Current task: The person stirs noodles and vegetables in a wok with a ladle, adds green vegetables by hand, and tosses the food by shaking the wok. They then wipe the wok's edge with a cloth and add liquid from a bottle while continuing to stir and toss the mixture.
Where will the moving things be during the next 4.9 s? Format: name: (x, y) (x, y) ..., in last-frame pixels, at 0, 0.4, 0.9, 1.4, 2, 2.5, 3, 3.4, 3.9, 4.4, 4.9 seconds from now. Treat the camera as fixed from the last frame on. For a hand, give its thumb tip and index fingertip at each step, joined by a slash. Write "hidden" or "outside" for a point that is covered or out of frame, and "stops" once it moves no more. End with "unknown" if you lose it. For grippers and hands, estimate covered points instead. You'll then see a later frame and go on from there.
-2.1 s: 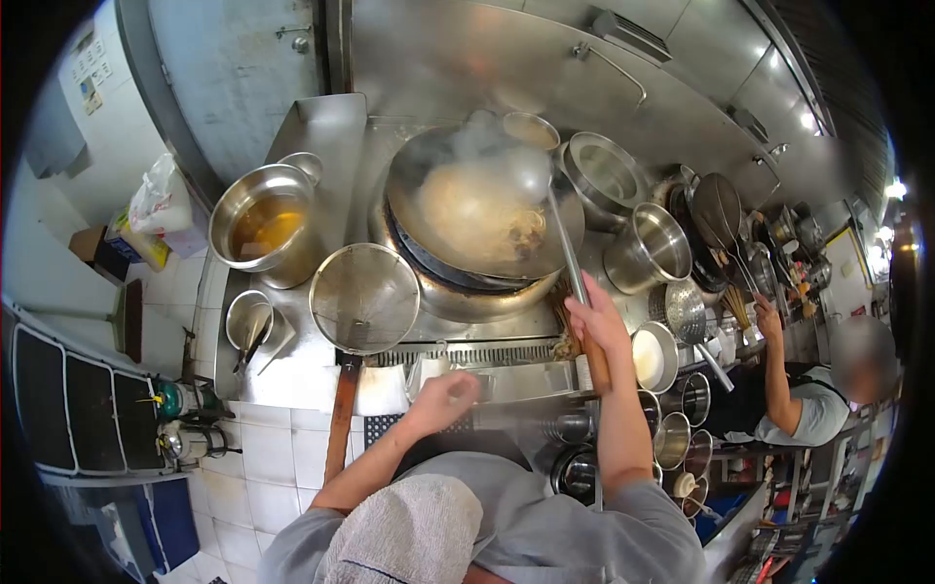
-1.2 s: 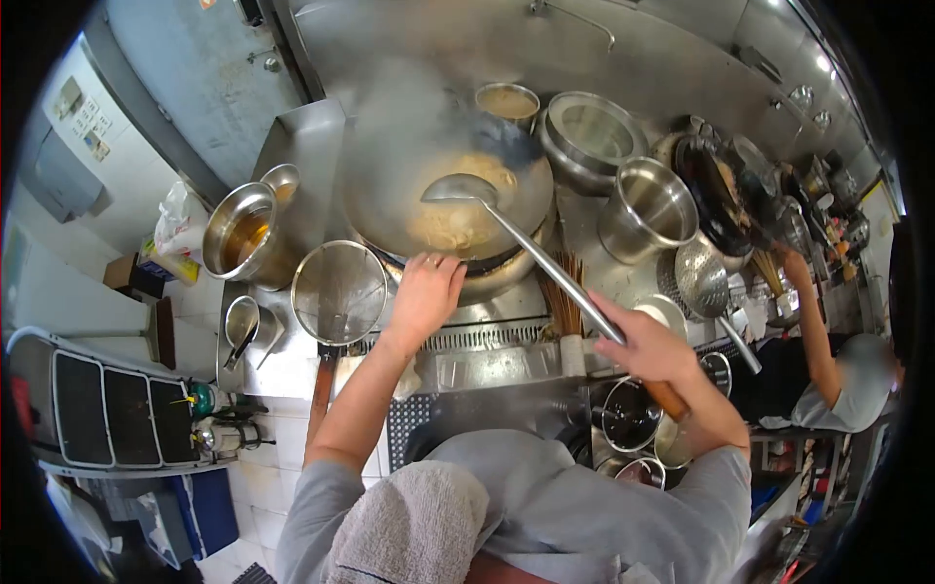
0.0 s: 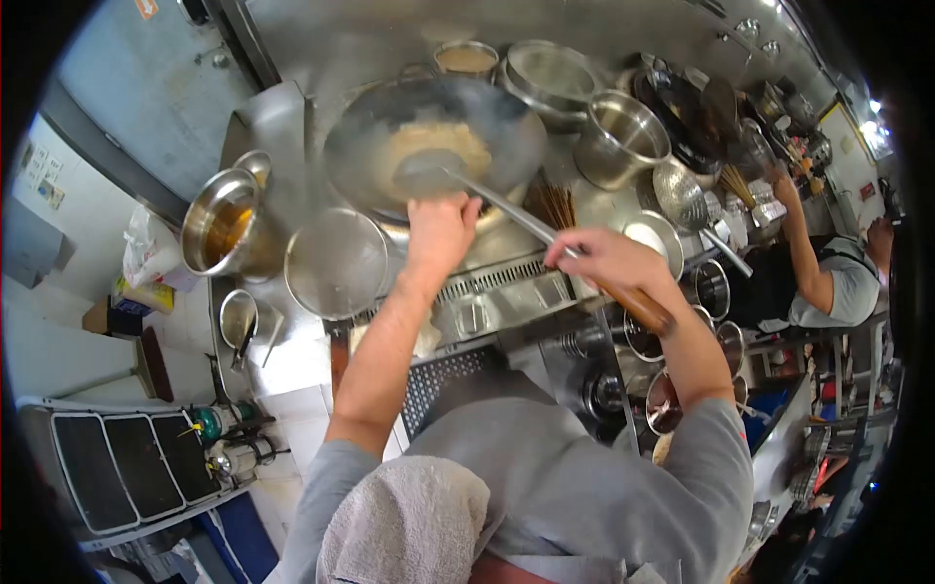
large black wok: (434, 150) (442, 160) (439, 148) (440, 139) (437, 138) (430, 140) (420, 137) stops
steel ladle with wooden handle: (529, 225) (517, 194) (553, 202) (529, 185) (525, 201) (533, 199) (492, 158) (475, 144) (484, 174) (478, 158) (481, 163)
left hand: (473, 199)/(462, 211) (493, 218)/(483, 227) (488, 200)/(474, 212) (502, 207)/(490, 223) (493, 206)/(482, 219) (493, 200)/(484, 210) (478, 330)/(480, 319) (453, 326)/(454, 318) (473, 328)/(475, 320) (467, 332)/(469, 323) (474, 328)/(476, 320)
right hand: (562, 269)/(555, 268) (535, 223)/(531, 223) (592, 247)/(585, 252) (564, 226)/(557, 228) (564, 247)/(557, 249) (584, 277)/(569, 259) (504, 186)/(498, 171) (485, 166)/(481, 147) (525, 206)/(508, 170) (510, 189)/(499, 152) (510, 199)/(501, 161)

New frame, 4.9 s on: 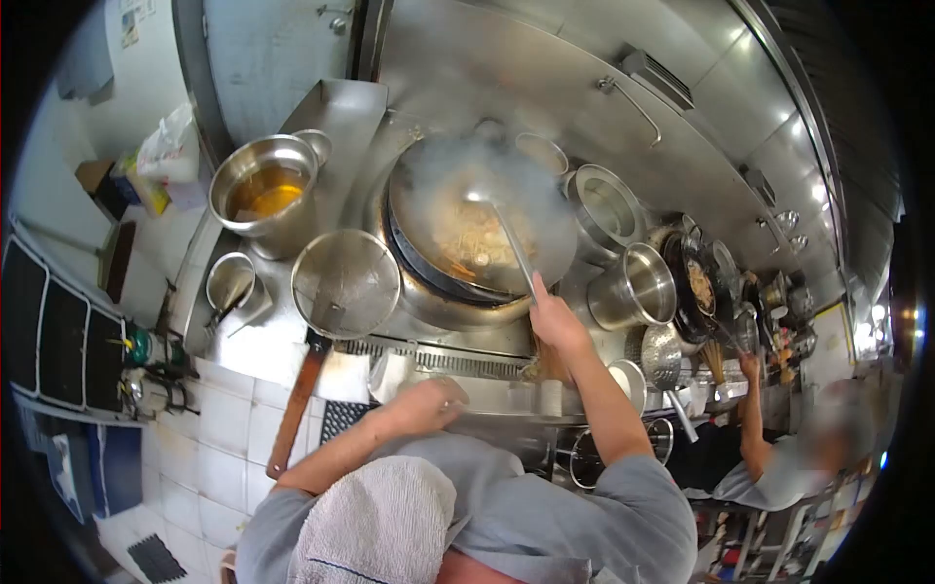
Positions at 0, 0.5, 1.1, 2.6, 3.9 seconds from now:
steel ladle with wooden handle: (523, 267) (585, 331) (562, 332) (578, 354) (525, 295)
left hand: (459, 408)/(462, 402) (509, 307)/(514, 302) (516, 309)/(500, 314) (516, 311)/(492, 312) (447, 397)/(456, 391)
right hand: (532, 310)/(539, 273) (617, 404)/(612, 357) (572, 368)/(572, 326) (593, 409)/(587, 411) (523, 335)/(521, 336)

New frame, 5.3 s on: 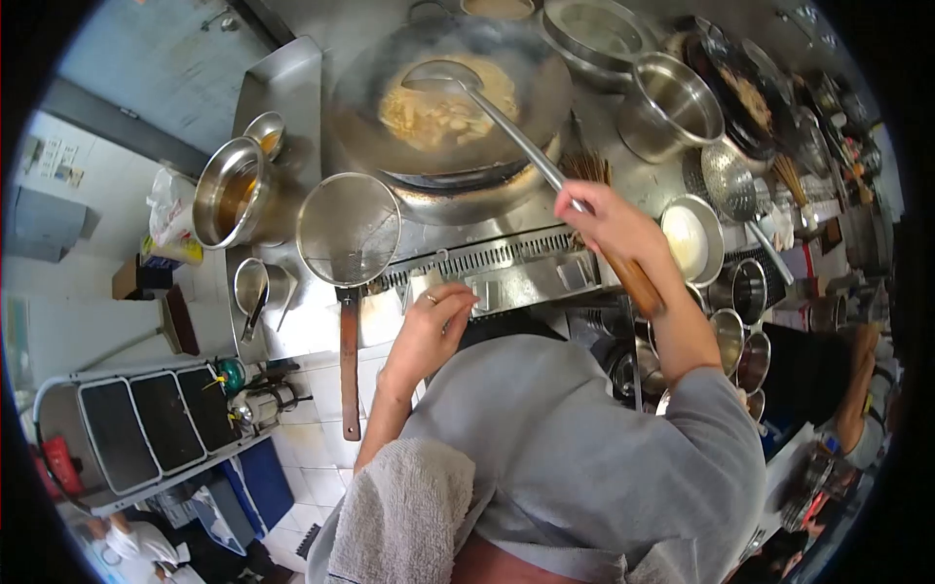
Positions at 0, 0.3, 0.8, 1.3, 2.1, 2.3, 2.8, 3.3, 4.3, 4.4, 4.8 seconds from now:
steel ladle with wooden handle: (532, 155) (521, 196) (545, 182) (550, 150) (571, 147) (564, 114) (476, 112) (488, 95) (525, 142) stops
left hand: (466, 308)/(471, 299) (461, 321)/(468, 312) (471, 296)/(480, 287) (492, 164)/(484, 171) (506, 183)/(492, 193) (503, 177)/(491, 186) (490, 178)/(483, 172) (456, 296)/(457, 290) (559, 384)/(565, 378) (564, 402)/(568, 396) (467, 441)/(456, 428)
right hand: (563, 217)/(562, 218) (572, 249)/(570, 250) (587, 242)/(587, 246) (566, 213)/(564, 213) (603, 208)/(600, 207) (571, 152)/(567, 150) (504, 152)/(501, 151) (507, 134)/(508, 134) (532, 469)/(526, 476) (534, 473)/(529, 480) (515, 505)/(508, 512)

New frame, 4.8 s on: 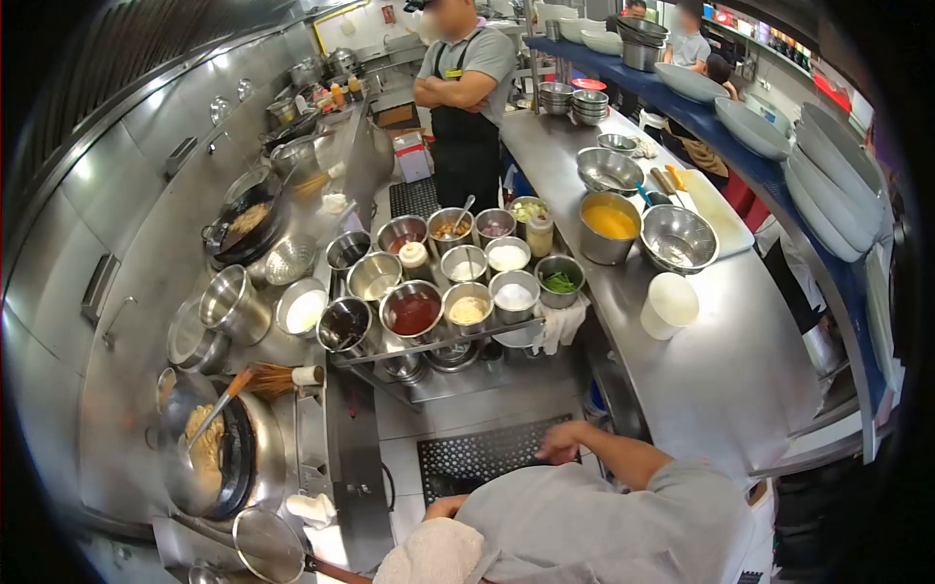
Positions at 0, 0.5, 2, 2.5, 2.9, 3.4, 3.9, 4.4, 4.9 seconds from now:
left hand: (479, 501)/(475, 509) (481, 473)/(478, 477) (479, 403)/(478, 413) (502, 444)/(498, 457) (471, 462)/(469, 464) (496, 418)/(496, 421) (485, 432)/(485, 435) (472, 430)/(472, 433) (462, 422)/(462, 424)
right hand: (532, 456)/(547, 461) (591, 334)/(592, 341) (600, 353)/(604, 354) (601, 350)/(604, 351) (602, 351)/(604, 352) (606, 350)/(607, 349) (601, 350)/(602, 349) (602, 351)/(605, 347) (553, 496)/(556, 506)

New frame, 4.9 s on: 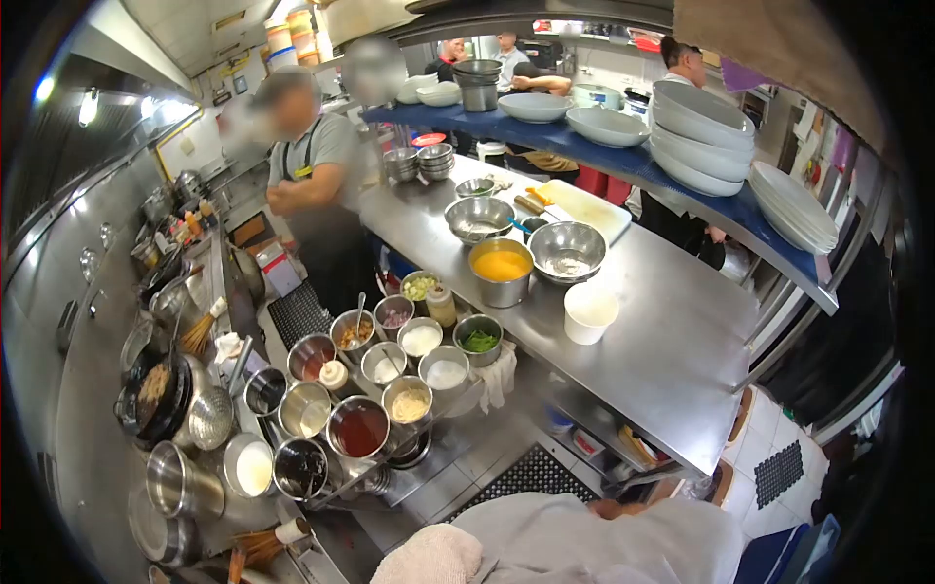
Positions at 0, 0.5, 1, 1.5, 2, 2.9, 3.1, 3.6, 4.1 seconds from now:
left hand: (455, 503)/(456, 505) (446, 513)/(446, 509) (501, 437)/(502, 435) (438, 528)/(428, 531) (464, 480)/(461, 478) (521, 555)/(517, 558) (529, 554)/(524, 557) (536, 553)/(531, 556) (539, 548)/(535, 550)
right hand: (575, 514)/(584, 520) (553, 495)/(560, 480) (480, 472)/(468, 429) (607, 537)/(611, 535) (516, 463)/(521, 449) (582, 387)/(595, 381) stops

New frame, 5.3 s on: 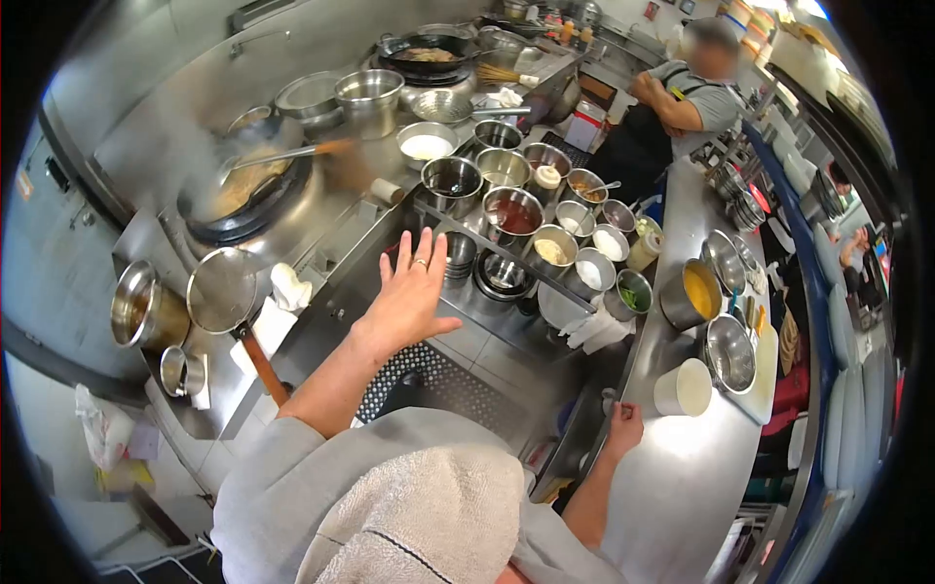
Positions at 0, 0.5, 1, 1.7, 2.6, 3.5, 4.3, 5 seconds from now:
steel ladle with wooden handle: (280, 156) (280, 156) (280, 156) (280, 156) (280, 156) (280, 156) (297, 156) (305, 155)
left hand: (454, 325)/(439, 237) (503, 357)/(529, 306) (382, 170)/(477, 154) (372, 407)/(367, 412) (376, 411)/(372, 410) (406, 349)/(403, 349) (360, 242)/(363, 239) (286, 181)/(273, 163)
right hand: (616, 404)/(624, 408) (618, 406)/(625, 409) (620, 405)/(626, 409) (617, 406)/(625, 409) (618, 407)/(625, 412) (482, 439)/(481, 442) (348, 134)/(347, 128) (325, 142)/(313, 137)

